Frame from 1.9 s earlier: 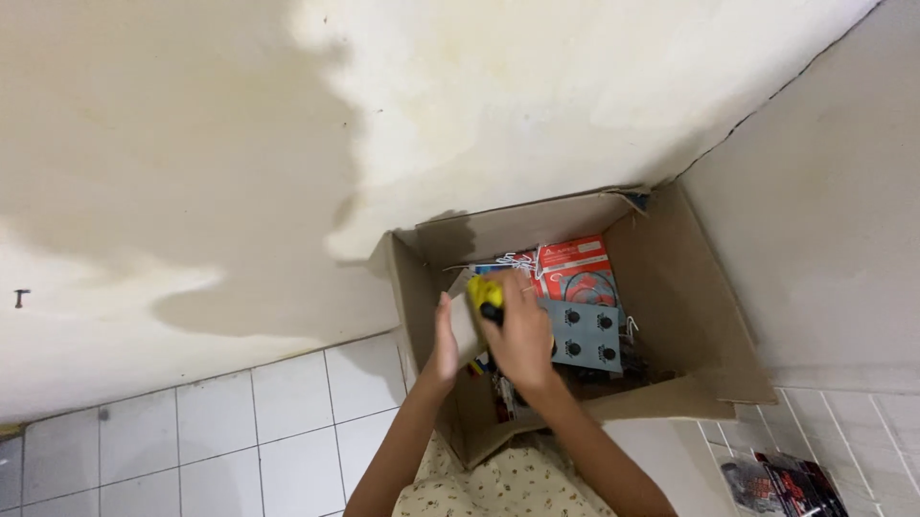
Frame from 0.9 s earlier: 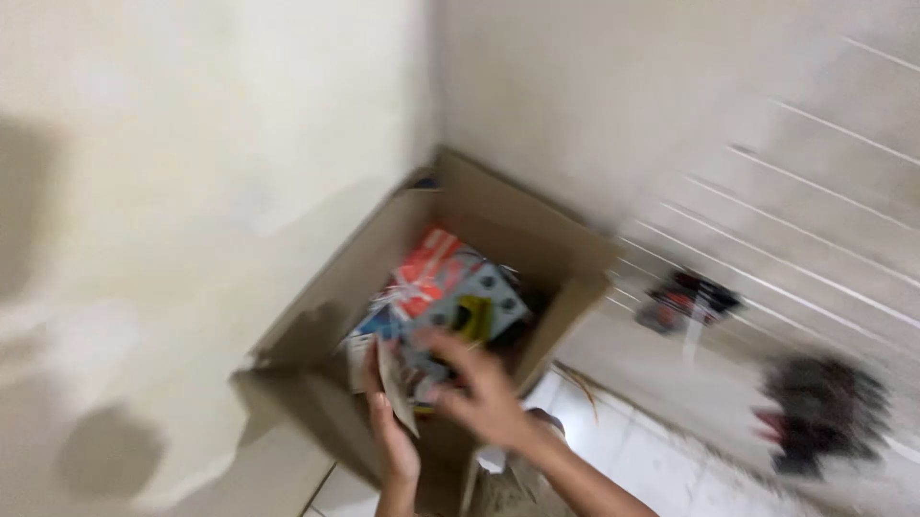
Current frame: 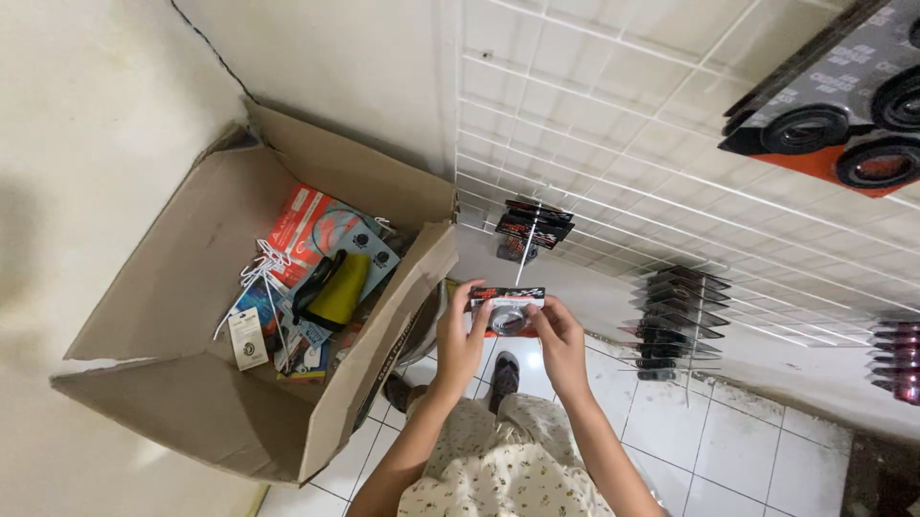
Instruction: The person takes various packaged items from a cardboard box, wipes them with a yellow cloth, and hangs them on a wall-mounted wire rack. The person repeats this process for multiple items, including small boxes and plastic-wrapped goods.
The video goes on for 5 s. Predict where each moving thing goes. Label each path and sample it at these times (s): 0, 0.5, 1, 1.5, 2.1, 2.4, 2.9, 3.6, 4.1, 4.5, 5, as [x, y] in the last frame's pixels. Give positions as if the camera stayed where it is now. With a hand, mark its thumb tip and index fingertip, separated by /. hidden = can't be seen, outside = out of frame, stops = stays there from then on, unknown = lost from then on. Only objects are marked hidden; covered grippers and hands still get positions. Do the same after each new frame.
yellow cloth with black trim: [333, 292] [333, 292] [333, 292] [333, 292] [333, 292] [333, 292] [319, 307] [336, 285] [310, 283] [300, 281] [257, 242]
black and red blister pack: [507, 312] [521, 310] [518, 290] [518, 261] [511, 259] stops
white and yellow bearing pack: [247, 339] [247, 339] [247, 339] [247, 339] [247, 339] hidden hidden hidden [205, 350] [208, 344] [171, 283]
left hand: [490, 303]/[483, 282] [512, 301]/[508, 285] [512, 283]/[506, 266] [504, 261]/[494, 244] [236, 389]/[247, 379] [136, 386]/[146, 377] [142, 337]/[149, 328] [237, 292]/[234, 288] [215, 344]/[208, 339] [223, 328]/[222, 326] [130, 303]/[122, 278]
right hand: [526, 307]/[519, 299] [548, 306]/[540, 298] [542, 284]/[538, 277] [538, 271]/[552, 267] [363, 363]/[377, 374] [214, 343]/[222, 339] [314, 306]/[309, 301] [306, 271]/[300, 243] [277, 276]/[302, 251] [261, 285]/[281, 254] [203, 235]/[232, 196]

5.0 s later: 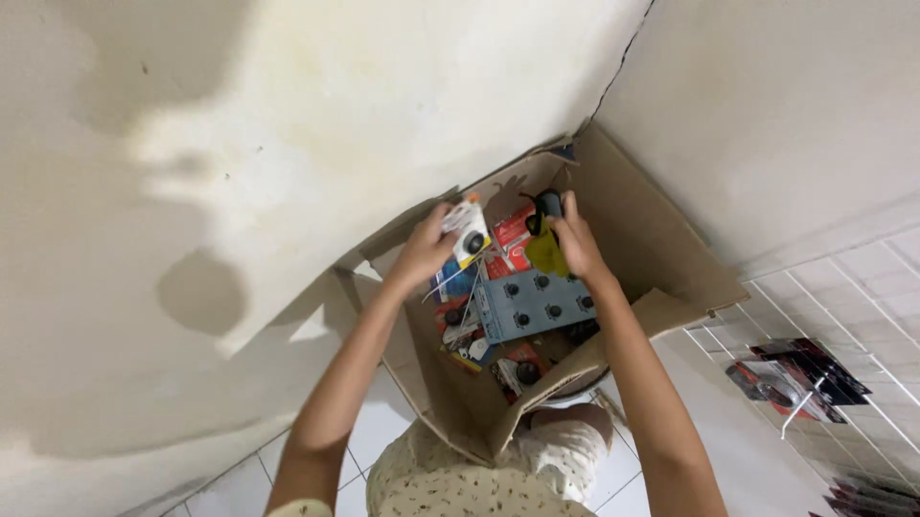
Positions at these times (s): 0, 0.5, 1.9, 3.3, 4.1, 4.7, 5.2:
yellow cloth with black trim: [546, 237] [512, 247] [500, 250] [494, 257] [497, 252] [513, 242] [516, 259]
white and yellow bearing pack: [467, 233] [458, 279] [469, 269] [455, 258] [453, 250] [467, 243] [468, 272]
left hand: [461, 238]/[458, 214] [445, 257]/[441, 238] [455, 264]/[450, 223] [443, 257]/[429, 227] [445, 262]/[433, 246] [454, 252]/[444, 236] [468, 262]/[470, 249]
right hand: [542, 216]/[564, 193] [504, 257]/[503, 240] [483, 255]/[480, 248] [483, 257]/[477, 254] [480, 254]/[481, 249] [508, 225]/[497, 208] [508, 246]/[503, 213]

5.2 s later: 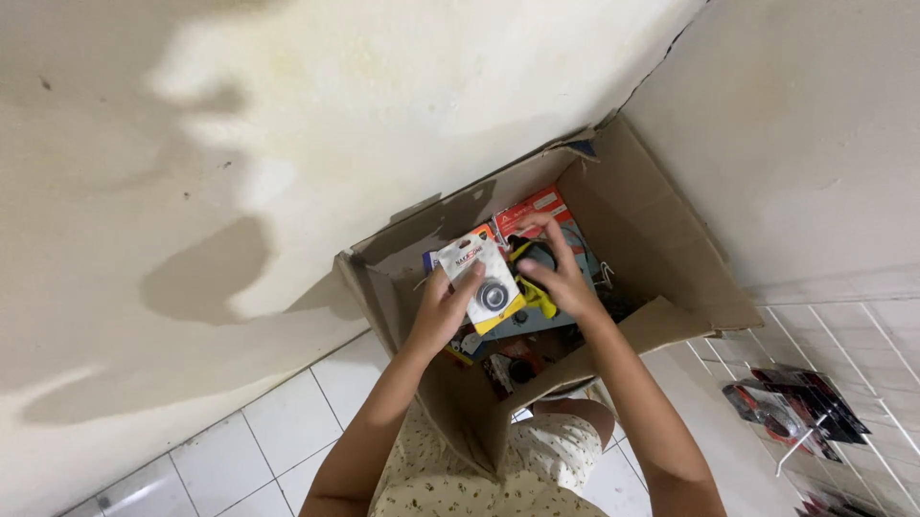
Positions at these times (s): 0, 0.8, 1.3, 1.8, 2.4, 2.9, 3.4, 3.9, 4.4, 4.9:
yellow cloth with black trim: [535, 274] [499, 277] [490, 265] [508, 272] [519, 301] [495, 303] [484, 286] [467, 316] [463, 282] [453, 288]
white and yellow bearing pack: [480, 280] [475, 305] [469, 302] [460, 290] [434, 316] [449, 316] [450, 317] [432, 321] [446, 324] [448, 329]
left hand: [483, 274]/[485, 256] [459, 248]/[488, 240] [456, 242]/[485, 248] [434, 248]/[468, 231] [396, 299]/[412, 270] [416, 296]/[429, 273] [414, 303]/[438, 286] [401, 303]/[418, 287] [406, 299]/[417, 277] [410, 307]/[430, 282]
right hand: [529, 261]/[525, 221] [490, 289]/[484, 284] [480, 279]/[474, 275] [498, 262]/[497, 250] [519, 258]/[516, 248] [472, 299]/[465, 289] [473, 300]/[462, 295] [461, 319]/[450, 316] [453, 297]/[447, 290] [444, 302]/[440, 298]

